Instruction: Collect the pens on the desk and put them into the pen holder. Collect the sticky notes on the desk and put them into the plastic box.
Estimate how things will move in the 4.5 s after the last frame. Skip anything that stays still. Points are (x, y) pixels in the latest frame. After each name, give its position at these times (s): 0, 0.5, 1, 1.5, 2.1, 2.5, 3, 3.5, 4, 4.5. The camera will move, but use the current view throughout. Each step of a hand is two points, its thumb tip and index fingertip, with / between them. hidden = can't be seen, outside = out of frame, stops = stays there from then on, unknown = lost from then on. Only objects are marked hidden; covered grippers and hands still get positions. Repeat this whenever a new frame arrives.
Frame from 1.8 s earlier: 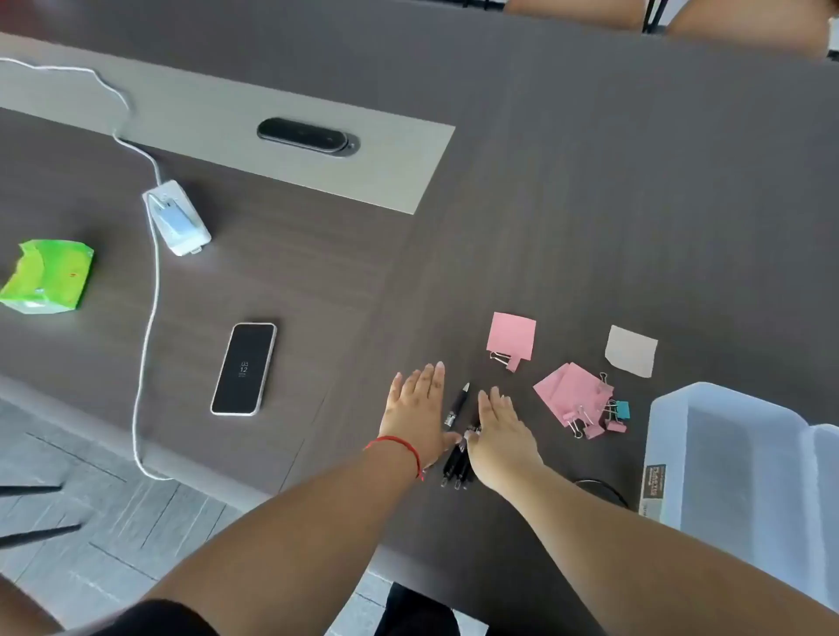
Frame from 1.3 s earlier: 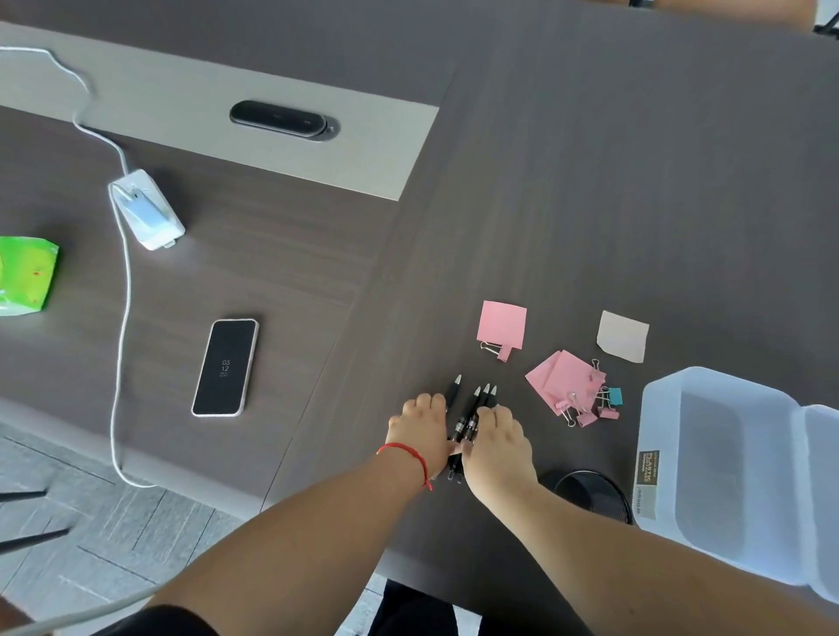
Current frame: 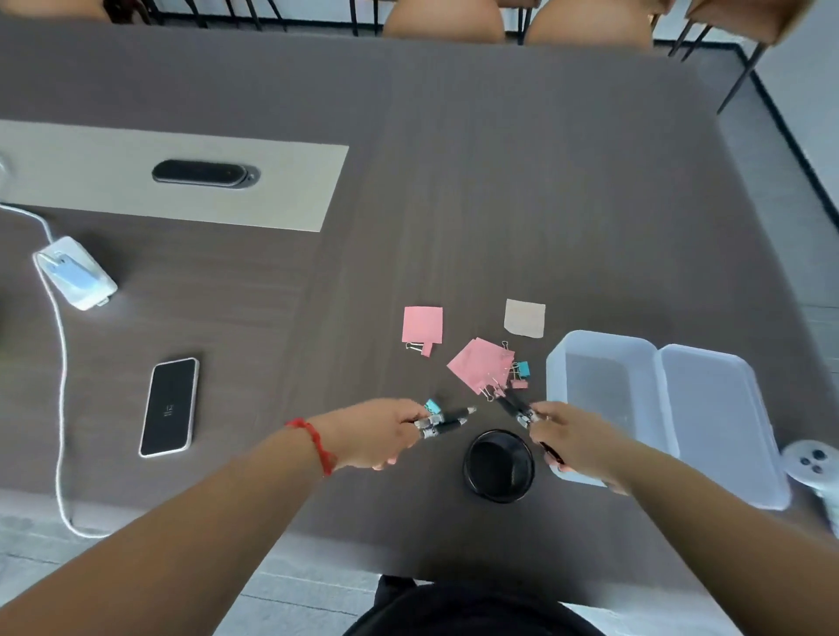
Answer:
bunch of black pens: (440, 422) (489, 462) (486, 457) (509, 465) stops
bunch of black pens: (522, 413) (513, 468) (505, 461) (484, 461) stops
pink sticky note: (422, 324) (422, 324) (422, 324) (422, 324) (427, 324) (432, 324) (446, 316) (436, 351) (431, 351) (461, 322)
pale pink sticky note: (524, 319) (524, 319) (524, 319) (524, 319) (522, 316) (519, 320) (462, 316) (424, 338) (417, 336) hidden
stack of pink sticky notes: (480, 365) (480, 365) (480, 365) (480, 365) (480, 365) (480, 365) (480, 365) (471, 366) (480, 340) (475, 304)
left hand: (412, 426)/(433, 433) (478, 460)/(471, 459) (489, 460)/(481, 445) (445, 350)/(425, 355) (420, 322)/(398, 318) (421, 319)/(419, 319) (443, 290)/(458, 310) (419, 334)/(415, 328) (414, 334)/(408, 328) (453, 298)/(463, 304)
right hand: (537, 428)/(532, 441) (543, 494)/(540, 498) (528, 471)/(526, 468) (525, 374)/(526, 380) (539, 317)/(540, 315) (535, 322)/(541, 320) (469, 306)/(475, 315) (481, 368)/(478, 337) (494, 330)/(485, 328) (482, 298)/(489, 309)

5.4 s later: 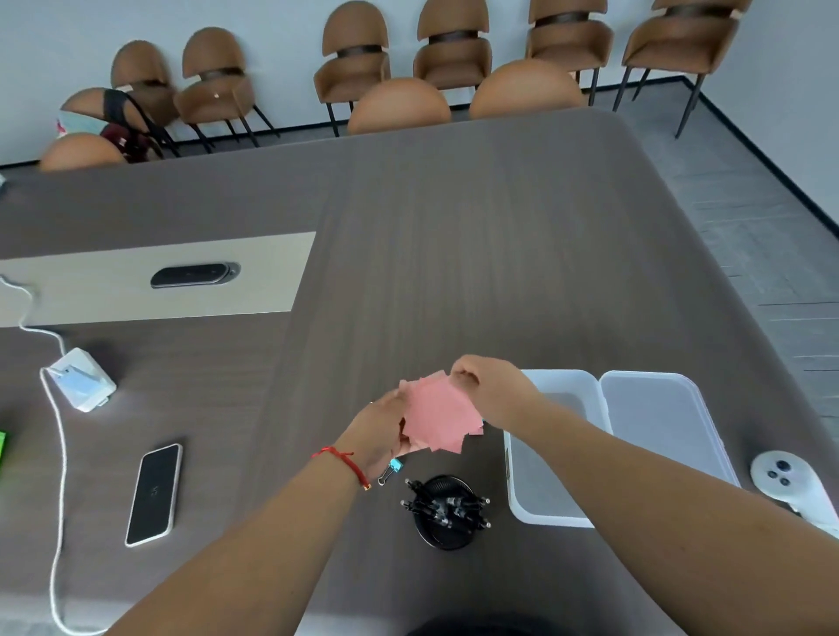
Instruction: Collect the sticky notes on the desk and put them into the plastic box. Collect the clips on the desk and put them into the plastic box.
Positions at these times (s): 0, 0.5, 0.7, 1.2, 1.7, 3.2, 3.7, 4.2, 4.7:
pink sticky note: (437, 414) (500, 425) (536, 423) (540, 402) (533, 405) (537, 416) stops
stack of pink sticky notes: (440, 412) (503, 424) (537, 423) (540, 402) (533, 405) (537, 416) stops
small bunch of blue and pink binder clips: (393, 467) (393, 467) (393, 467) (393, 467) (393, 467) (408, 438) (412, 439) (425, 434) (426, 433)
bunch of pink and blue binder clips: (458, 424) (458, 424) (458, 424) (458, 424) (458, 424) (429, 428) stops
left hand: (410, 389)/(429, 390) (494, 418)/(499, 412) (513, 435)/(515, 417) (564, 407)/(535, 400) (560, 405)/(527, 398) (417, 459)/(411, 414) (413, 449)/(412, 423) (421, 438)/(423, 423) (415, 435)/(423, 422)
right hand: (463, 373)/(455, 386) (521, 413)/(519, 416) (567, 421)/(558, 423) (551, 419)/(553, 411) (549, 419)/(556, 405) (426, 439)/(428, 408) (429, 444)/(427, 417) (429, 442)/(428, 419) (426, 437)/(432, 421)

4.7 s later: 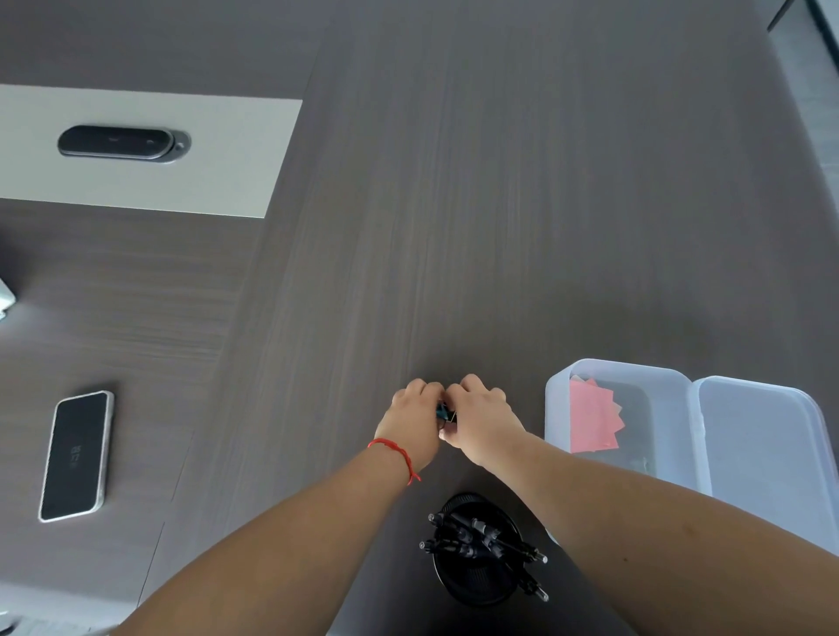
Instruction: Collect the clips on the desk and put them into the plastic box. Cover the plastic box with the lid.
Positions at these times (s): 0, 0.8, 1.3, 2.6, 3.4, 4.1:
small bunch of blue and pink binder clips: (442, 413) (450, 412) (445, 399) (624, 459) (644, 480) hidden
bunch of pink and blue binder clips: (451, 418) (460, 419) (487, 425) (621, 482) (646, 523) hidden
translucent plastic box lid: (767, 452) (767, 452) (767, 452) (767, 452) (751, 483) (685, 462)
left hand: (428, 417)/(439, 398) (435, 423)/(460, 380) (441, 406)/(440, 406) (611, 469)/(618, 455) (594, 410)/(571, 400) (573, 410)/(568, 425)
right hand: (443, 423)/(451, 398) (463, 426)/(455, 416) (483, 434)/(474, 427) (627, 504)/(612, 476) (834, 491)/outside (657, 453)/(667, 467)

